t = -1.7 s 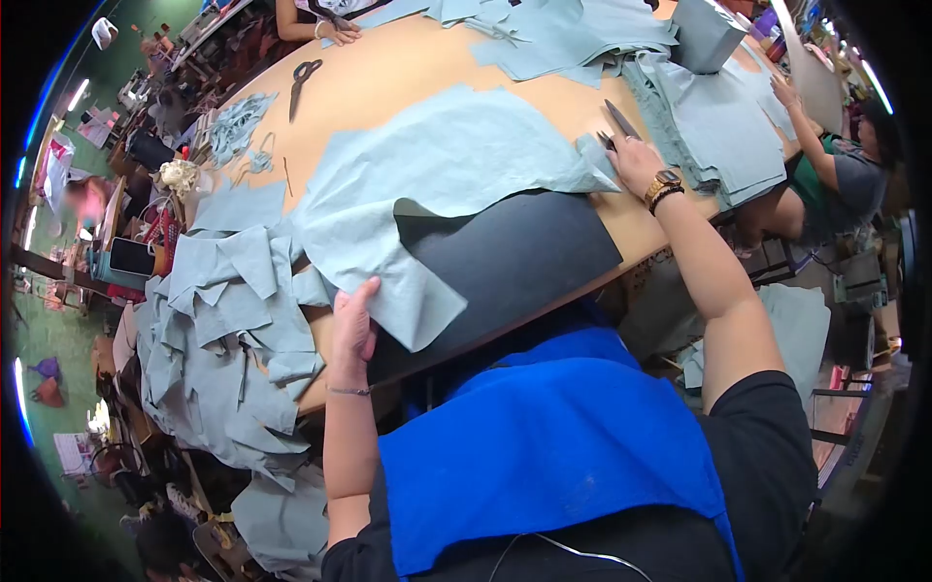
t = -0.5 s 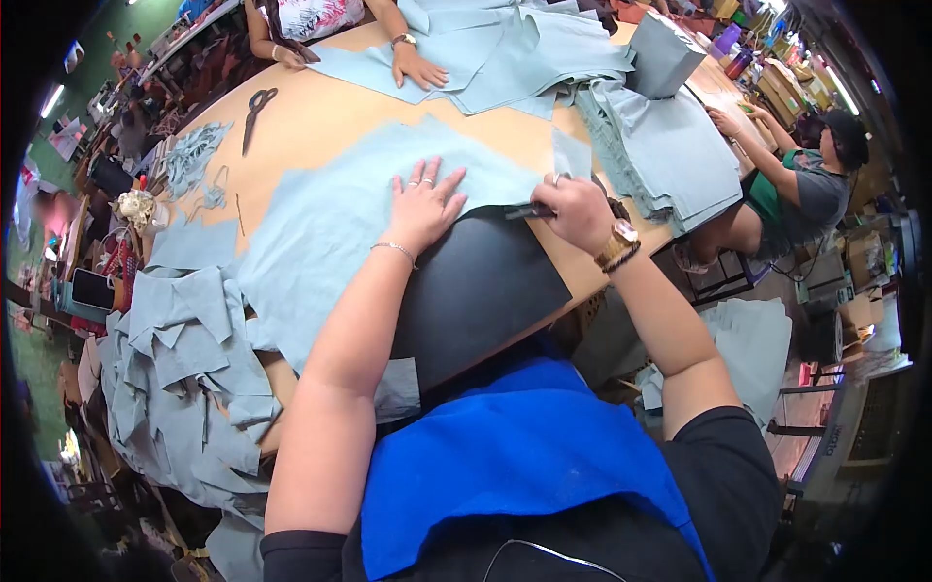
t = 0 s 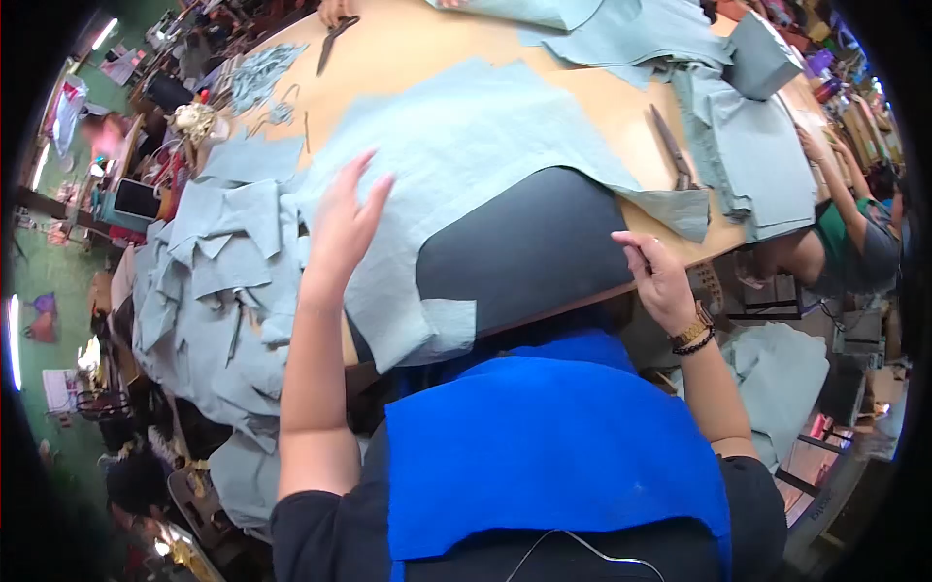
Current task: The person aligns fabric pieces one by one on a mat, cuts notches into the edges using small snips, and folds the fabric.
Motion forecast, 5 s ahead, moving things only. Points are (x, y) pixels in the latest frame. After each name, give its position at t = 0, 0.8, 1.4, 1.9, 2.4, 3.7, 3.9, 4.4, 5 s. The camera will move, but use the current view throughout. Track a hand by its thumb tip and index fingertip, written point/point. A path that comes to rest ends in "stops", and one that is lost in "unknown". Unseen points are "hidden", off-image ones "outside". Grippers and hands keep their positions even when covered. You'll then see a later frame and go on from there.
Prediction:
light blue fabric piece with curved cutout: (444, 148) (432, 158) (430, 161) (423, 165) (427, 164) (449, 132) stops
small black thread snips: (641, 259) (457, 277) (437, 273) (441, 277) (436, 280) (565, 197) stops
left hand: (389, 177)/(372, 150) (374, 294)/(366, 269) (365, 299)/(353, 270) (363, 299)/(350, 270) (366, 299)/(352, 268) (494, 187)/(493, 184) stops
right hand: (624, 259)/(619, 238) (436, 257)/(432, 286) (422, 253)/(415, 281) (426, 258)/(420, 288) (418, 263)/(413, 291) (566, 180)/(545, 191) stops

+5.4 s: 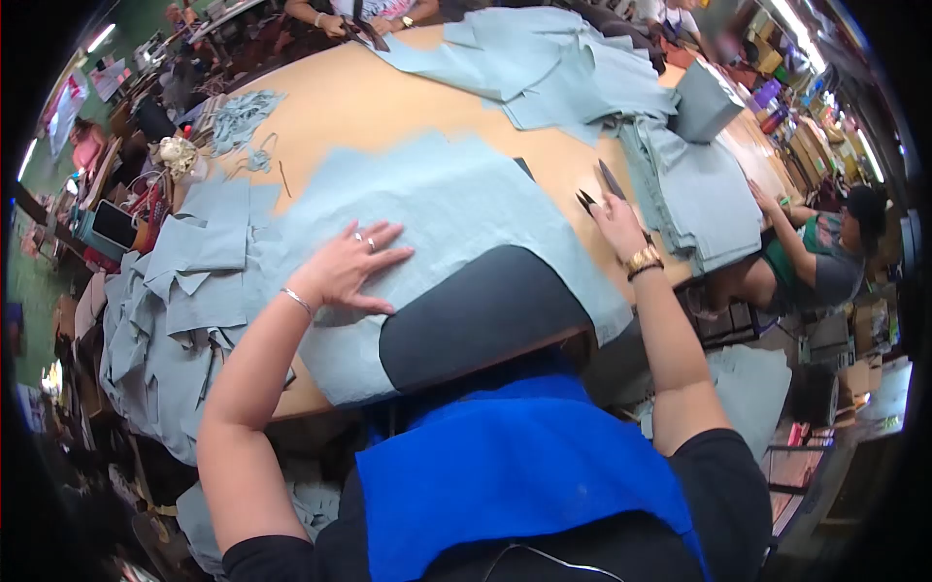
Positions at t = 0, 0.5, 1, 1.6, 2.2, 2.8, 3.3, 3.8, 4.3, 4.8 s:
light blue fabric piece with curved cutout: (415, 211) (371, 219) (397, 324) (417, 304) (414, 313) (401, 306) (397, 303) (399, 301) (474, 296) (495, 302)
left hand: (392, 312)/(408, 250) (403, 252)/(369, 199) (472, 300)/(459, 249) (482, 267)/(472, 248) (434, 254)/(451, 252) (415, 238)/(431, 239) (410, 232)/(425, 230) (407, 222)/(418, 209) (444, 316)/(430, 261) (471, 277)/(459, 242)
right hand: (595, 201)/(603, 194) (517, 275)/(519, 231) (586, 201)/(577, 194) (500, 254)/(493, 247) (503, 271)/(487, 256) (479, 271)/(469, 256) (473, 267)/(453, 247) (497, 282)/(489, 270) (546, 174)/(546, 155) (499, 240)/(489, 220)

